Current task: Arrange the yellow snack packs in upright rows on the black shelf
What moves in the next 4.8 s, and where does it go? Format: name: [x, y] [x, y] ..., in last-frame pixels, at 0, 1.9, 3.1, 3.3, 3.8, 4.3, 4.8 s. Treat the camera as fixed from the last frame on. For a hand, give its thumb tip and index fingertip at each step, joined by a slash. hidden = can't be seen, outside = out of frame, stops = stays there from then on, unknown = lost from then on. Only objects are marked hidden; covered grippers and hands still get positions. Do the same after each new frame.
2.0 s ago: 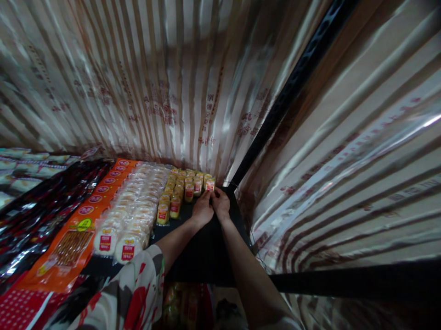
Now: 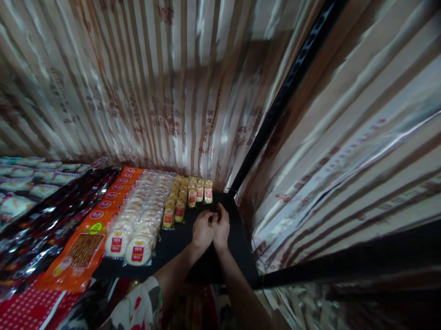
yellow snack pack with red label: hidden hidden outside [177, 318] [176, 311] [200, 252] [205, 205]
left hand: [211, 220]/[215, 215] outside outside/[173, 321] outside/[172, 301] outside/[169, 305] [195, 269]/[192, 258] [202, 229]/[204, 213]
right hand: [217, 215]/[217, 204] outside unknown

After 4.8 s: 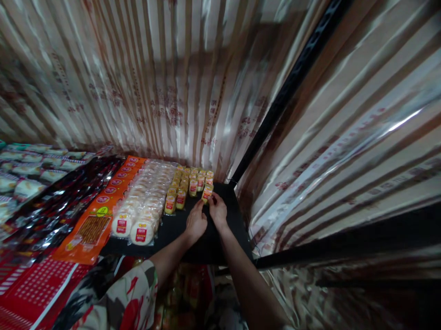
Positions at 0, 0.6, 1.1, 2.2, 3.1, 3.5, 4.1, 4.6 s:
yellow snack pack with red label: [207, 194] [202, 186] stops
yellow snack pack with red label: hidden hidden hidden hidden hidden hidden [152, 306] [159, 311]
left hand: [203, 216]/[205, 202] [202, 201]/[203, 193] [201, 200]/[202, 193] [198, 206]/[201, 200] [140, 306]/[146, 299] [138, 305]/[143, 290] [144, 301]/[148, 299] [156, 299]/[162, 295]
right hand: [210, 197]/[209, 193] [205, 190]/[206, 189] [205, 195]/[204, 187] [206, 201]/[198, 193] [157, 307]/[150, 300] unknown

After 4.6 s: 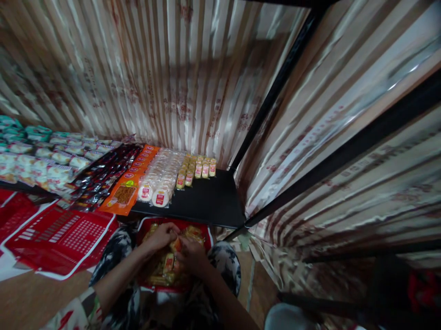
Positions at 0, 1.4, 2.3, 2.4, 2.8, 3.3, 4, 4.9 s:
yellow snack pack with red label: [176, 244] [202, 182] [199, 175] stops
left hand: [175, 235]/[178, 235] [201, 188]/[202, 186] [201, 184]/[202, 180] [201, 184]/[202, 180] [200, 184]/[202, 181] [200, 184]/[203, 181] [195, 205]/[199, 202] unknown
right hand: [178, 253]/[176, 238] [203, 186]/[204, 182] [202, 181]/[203, 179] [202, 182]/[201, 180] [202, 183]/[200, 179] [202, 183]/[200, 179] [198, 203]/[192, 198] [175, 265]/[169, 263]

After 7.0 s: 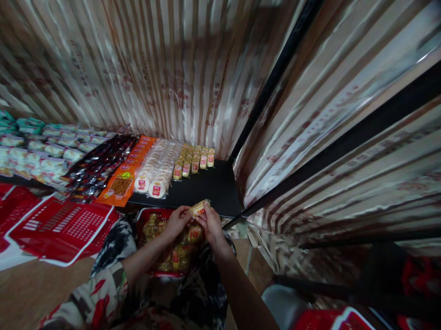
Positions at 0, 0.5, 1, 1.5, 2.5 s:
yellow snack pack with red label: [199, 209] [197, 201] [203, 189] [200, 171] [195, 169]
left hand: [193, 214]/[193, 211] [190, 196]/[191, 199] [200, 179]/[200, 182] [196, 178]/[198, 173] [196, 177]/[198, 172]
right hand: [205, 201]/[202, 207] [199, 205]/[200, 193] [201, 192]/[204, 185] [198, 174]/[202, 171] [199, 175]/[197, 174]

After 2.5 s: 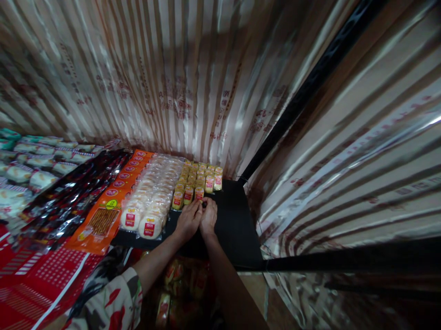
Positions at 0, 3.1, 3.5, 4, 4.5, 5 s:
yellow snack pack with red label: hidden [175, 278] [185, 283] [215, 225] [214, 192] [212, 186]
left hand: [200, 210]/[202, 201] [170, 282]/[173, 269] [180, 279]/[180, 266] [209, 232]/[210, 220] [216, 208]/[215, 197] [216, 201]/[214, 192]
right hand: [203, 205]/[201, 202] [180, 292]/[180, 288] [187, 290]/[185, 288] [217, 229]/[217, 223] [215, 197]/[215, 196] [214, 193]/[213, 191]

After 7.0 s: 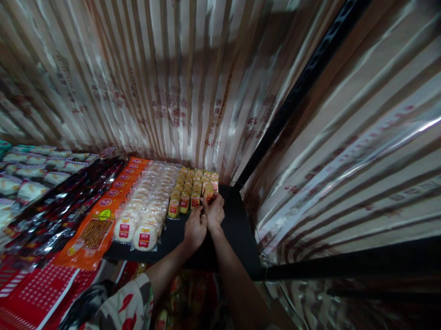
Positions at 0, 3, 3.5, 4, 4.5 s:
yellow snack pack with red label: hidden [162, 297] [164, 294] [201, 238] [218, 197]
right hand: [205, 198]/[214, 195] [173, 296]/[173, 278] [167, 311]/[167, 289] [201, 251]/[201, 241] [220, 205]/[219, 201]

